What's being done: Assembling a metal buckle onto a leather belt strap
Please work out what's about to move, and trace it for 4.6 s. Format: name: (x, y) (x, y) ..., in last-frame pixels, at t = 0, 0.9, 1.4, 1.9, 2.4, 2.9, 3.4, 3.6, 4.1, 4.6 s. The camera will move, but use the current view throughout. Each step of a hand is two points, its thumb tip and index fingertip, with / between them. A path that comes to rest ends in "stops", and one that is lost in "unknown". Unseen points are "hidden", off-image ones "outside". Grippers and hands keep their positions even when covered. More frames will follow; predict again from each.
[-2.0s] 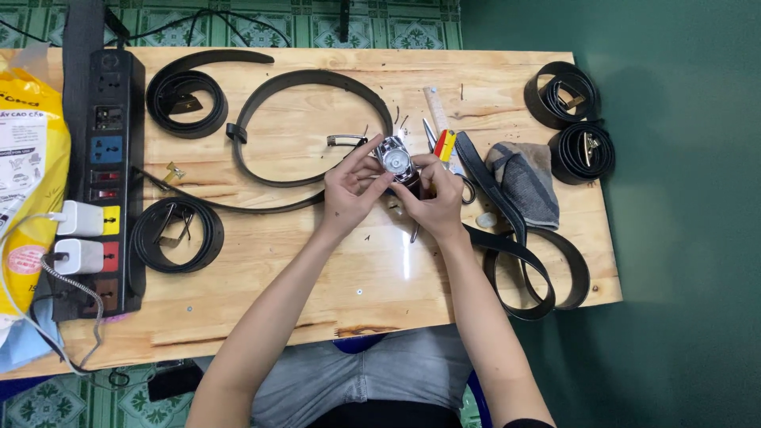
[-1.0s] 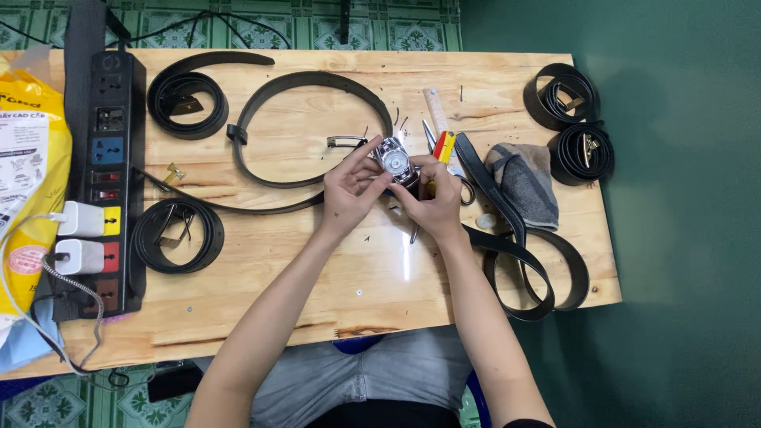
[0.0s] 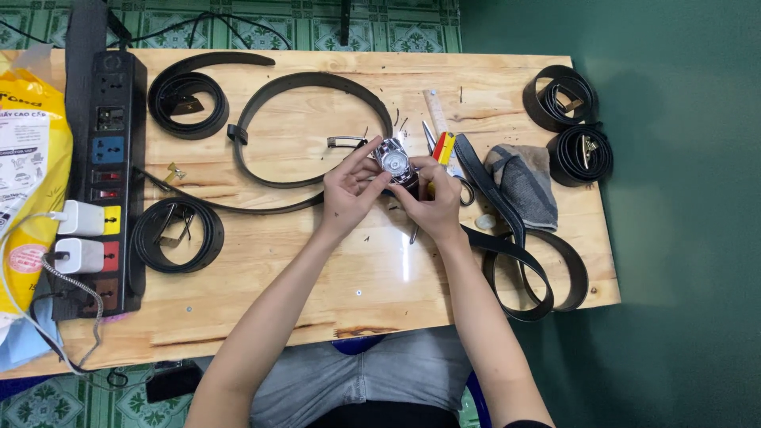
right hand: (392, 180)/(423, 188) (391, 179)/(422, 185) (389, 179)/(401, 150) (388, 176)/(406, 157) (390, 180)/(416, 195) (391, 180)/(402, 152) (390, 177)/(395, 150) (389, 179)/(407, 171) (390, 180)/(397, 152) (389, 180)/(401, 150)

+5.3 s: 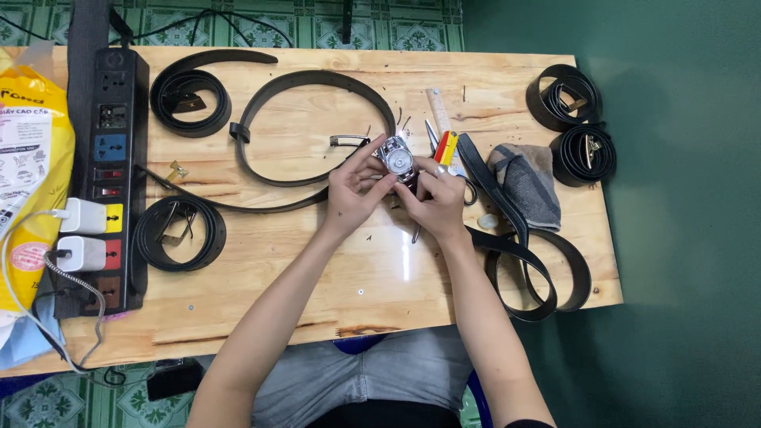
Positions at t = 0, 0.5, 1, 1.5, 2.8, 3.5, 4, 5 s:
left hand: (393, 177)/(380, 135) (393, 177)/(380, 135) (393, 178)/(382, 137) (394, 176)/(381, 136) (390, 169)/(385, 153) stops
right hand: (392, 178)/(416, 198) (393, 177)/(399, 151) (390, 176)/(403, 151) (397, 181)/(417, 190) (396, 183)/(409, 154) (408, 167)/(410, 154) (406, 177)/(412, 151) (410, 172)/(414, 149)

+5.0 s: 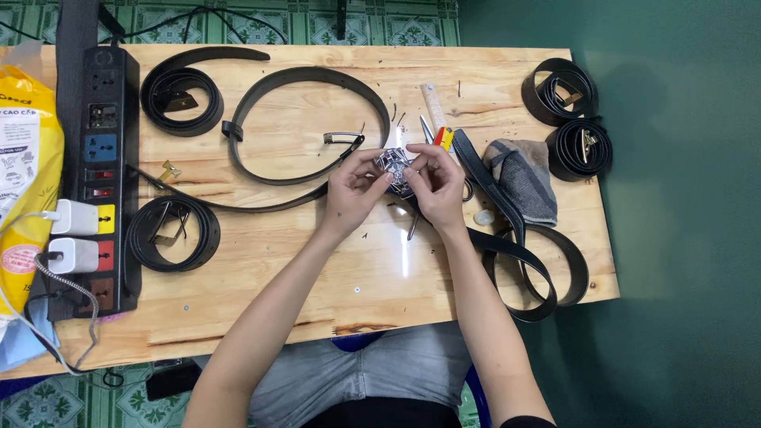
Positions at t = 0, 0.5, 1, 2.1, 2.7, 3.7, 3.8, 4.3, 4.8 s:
left hand: (392, 175)/(386, 149) (386, 169)/(381, 152) (386, 168)/(380, 153) (388, 171)/(380, 156) (392, 171)/(384, 154) (374, 163)/(383, 152) stops
right hand: (405, 169)/(408, 146) (395, 181)/(405, 140) (393, 183)/(407, 141) (394, 187)/(406, 138) (387, 184)/(406, 132) (390, 190)/(405, 133) (390, 190)/(403, 134) (402, 169)/(403, 138) (405, 171)/(402, 135)

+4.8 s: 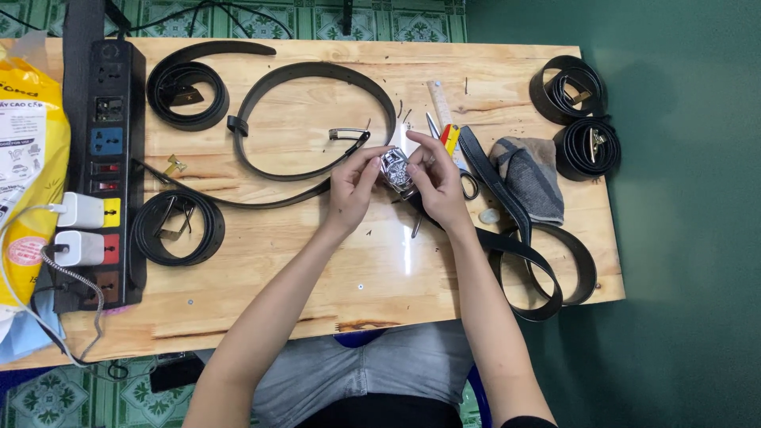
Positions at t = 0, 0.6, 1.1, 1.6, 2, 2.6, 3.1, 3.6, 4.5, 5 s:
left hand: (377, 159)/(391, 149) (375, 156)/(389, 146) (368, 152)/(382, 141) stops
right hand: (410, 168)/(408, 131) (399, 190)/(401, 139) (390, 179)/(420, 192) (384, 180)/(395, 170) (383, 181)/(396, 169) (389, 177)/(411, 196) (388, 181)/(438, 122) (383, 182)/(398, 172) (388, 179)/(441, 120) (385, 178)/(419, 194)

